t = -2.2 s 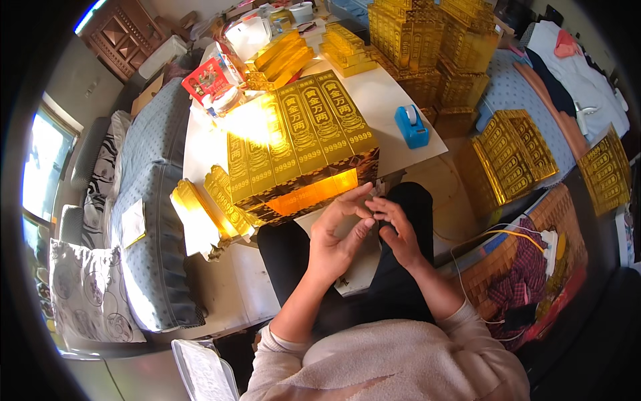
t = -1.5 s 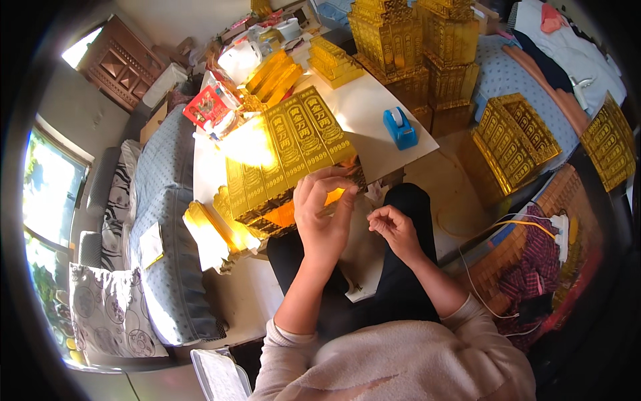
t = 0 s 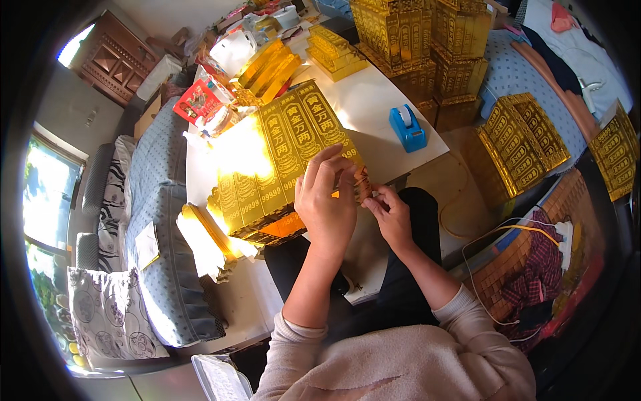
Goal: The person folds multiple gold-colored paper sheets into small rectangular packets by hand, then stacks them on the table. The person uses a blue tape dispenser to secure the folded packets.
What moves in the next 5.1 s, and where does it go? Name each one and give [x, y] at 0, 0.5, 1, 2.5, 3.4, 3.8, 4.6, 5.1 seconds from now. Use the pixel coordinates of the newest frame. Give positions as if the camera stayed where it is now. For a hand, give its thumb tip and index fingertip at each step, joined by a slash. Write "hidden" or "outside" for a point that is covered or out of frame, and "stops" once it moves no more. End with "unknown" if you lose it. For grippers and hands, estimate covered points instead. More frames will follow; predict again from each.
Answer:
left hand: [347, 168]/[345, 164] [350, 165]/[343, 160] [344, 156]/[335, 152] [296, 258]/[290, 253] [278, 239]/[258, 230] [265, 226]/[250, 219] [265, 251]/[266, 241] [379, 250]/[382, 240]
right hand: [366, 200]/[370, 188] [366, 200]/[374, 190] [370, 204]/[377, 188] [386, 194]/[385, 181] [276, 225]/[249, 212] [273, 223]/[250, 213] [283, 228]/[260, 218] [428, 144]/[430, 136]

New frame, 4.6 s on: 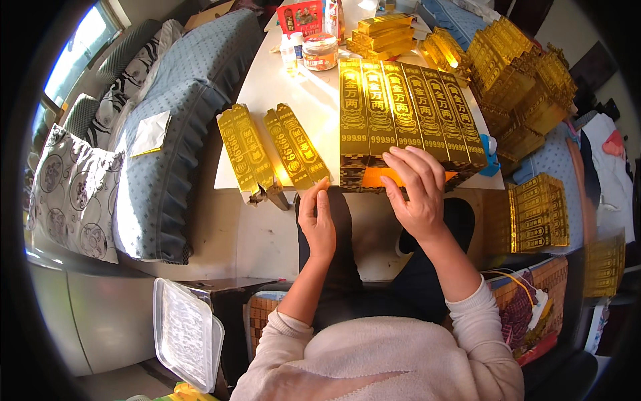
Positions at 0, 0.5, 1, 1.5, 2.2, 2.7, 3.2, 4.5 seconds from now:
left hand: [321, 193]/[324, 183] [429, 239]/[434, 232] [475, 166]/[482, 170] [479, 160]/[480, 168] [479, 169]/[476, 172] [462, 200]/[461, 195] [355, 173]/[350, 167] [354, 157]/[352, 154]
right hand: [386, 177]/[386, 155] [498, 175]/[500, 170] [484, 156]/[482, 160] [505, 208]/[502, 207] [490, 235]/[492, 234] [432, 248]/[433, 247] [357, 217]/[357, 218] [350, 194]/[350, 196]

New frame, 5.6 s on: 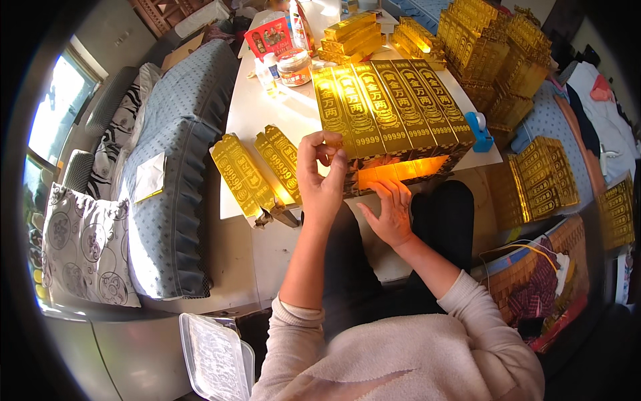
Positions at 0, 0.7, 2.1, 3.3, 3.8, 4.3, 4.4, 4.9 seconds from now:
large gold paper box of joined bars: [389, 124] [392, 121] [392, 83] [401, 100] [426, 88] [563, 74] [584, 110] [583, 161]
left hand: [341, 155]/[336, 140] [340, 153]/[341, 142] [332, 149]/[312, 114] [341, 188]/[322, 160] [338, 188]/[320, 156] [339, 191]/[325, 154] [341, 189]/[325, 153] unknown
right hand: [363, 205]/[371, 184] [360, 190]/[360, 176] [462, 131]/[461, 103] [420, 124]/[420, 85] [415, 116]/[413, 80] [568, 105]/[582, 80] [584, 127]/[598, 109] [587, 171]/[599, 162]

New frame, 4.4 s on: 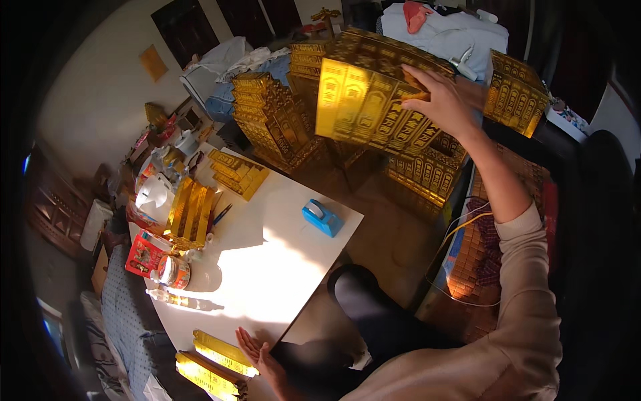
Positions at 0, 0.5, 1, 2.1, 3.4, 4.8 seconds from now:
large gold paper box of joined bars: [386, 95] [439, 116] [436, 115] [430, 123] stops
gold paper sheet packet: [224, 353] [224, 353] [224, 353] [224, 353] [250, 328] [267, 339]
right hand: [402, 106]/[402, 66] [451, 115]/[455, 93] [443, 112]/[444, 90] [386, 259]/[379, 245] [295, 366]/[274, 344] [319, 345]/[296, 336]

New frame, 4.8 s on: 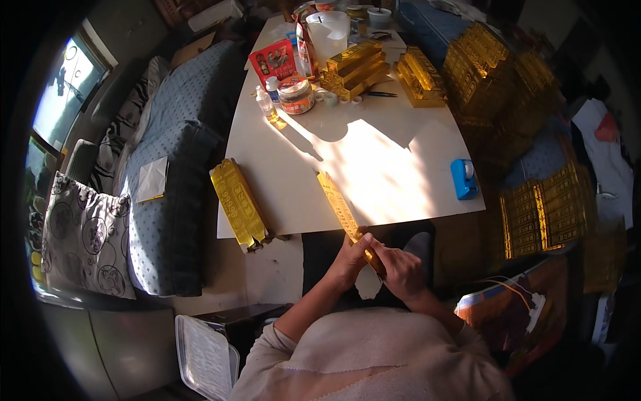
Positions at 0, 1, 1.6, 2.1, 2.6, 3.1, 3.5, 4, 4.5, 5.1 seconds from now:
gold paper sheet packet: [347, 221] [356, 239] [344, 241] [322, 257] [321, 273] [319, 270] [319, 269] [325, 268] stops
left hand: [365, 232]/[368, 232] [363, 216]/[362, 216] [331, 207]/[324, 198] [334, 259]/[319, 227] [316, 268]/[326, 246] [326, 276]/[320, 252] [328, 273]/[323, 256] [334, 272]/[327, 257] [335, 271]/[330, 258] [345, 280]/[330, 257]
right hand: [377, 262]/[374, 241] [356, 241]/[356, 227] [363, 283]/[365, 273] [337, 284]/[331, 261] [332, 297]/[326, 271] [335, 267]/[330, 251] [334, 265]/[331, 260] [338, 250]/[335, 249] [339, 251]/[338, 249] [336, 263]/[342, 259]

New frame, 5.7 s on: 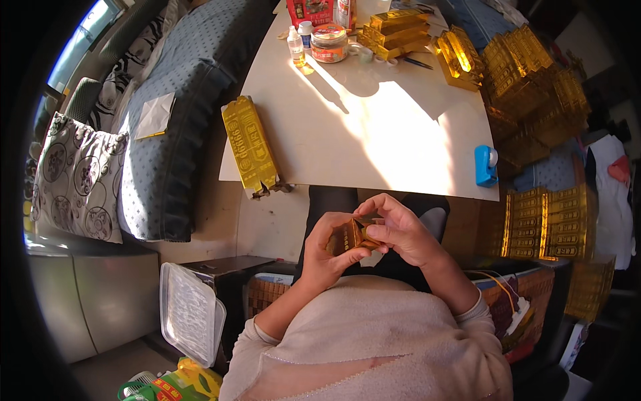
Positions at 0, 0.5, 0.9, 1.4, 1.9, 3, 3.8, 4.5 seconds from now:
gold paper sheet packet: [356, 237] [360, 246] [371, 220] [350, 159] [357, 151] [367, 154] [369, 150] [435, 139]
left hand: [371, 253]/[355, 219] [380, 269]/[364, 225] [394, 297]/[411, 283] [322, 157]/[324, 121] [353, 148]/[358, 122] [385, 171]/[366, 135] [380, 175]/[357, 129] [275, 159]/[235, 148]
right hand: [369, 227]/[361, 213] [378, 238]/[364, 219] [395, 209]/[359, 206] [358, 189]/[358, 153] [363, 176]/[368, 142] [376, 146]/[382, 140] [372, 156]/[371, 131] [431, 185]/[451, 169]

